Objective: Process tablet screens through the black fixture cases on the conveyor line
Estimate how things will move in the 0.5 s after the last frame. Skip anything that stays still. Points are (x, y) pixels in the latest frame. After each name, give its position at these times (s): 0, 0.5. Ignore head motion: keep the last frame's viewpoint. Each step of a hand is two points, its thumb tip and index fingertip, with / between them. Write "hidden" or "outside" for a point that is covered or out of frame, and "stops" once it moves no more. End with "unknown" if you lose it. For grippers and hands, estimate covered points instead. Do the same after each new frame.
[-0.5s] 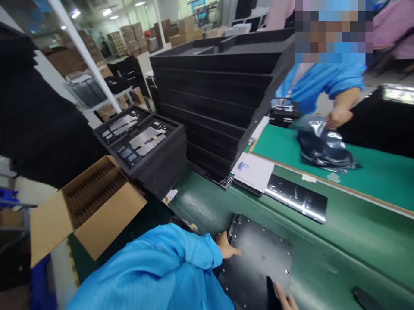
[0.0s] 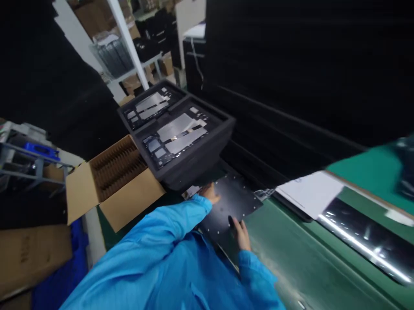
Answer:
black fixture case with screws: (228, 208) (214, 195)
left hand: (219, 197)/(214, 183) (272, 245)/(270, 239)
right hand: (230, 215)/(230, 210) (312, 280)/(304, 276)

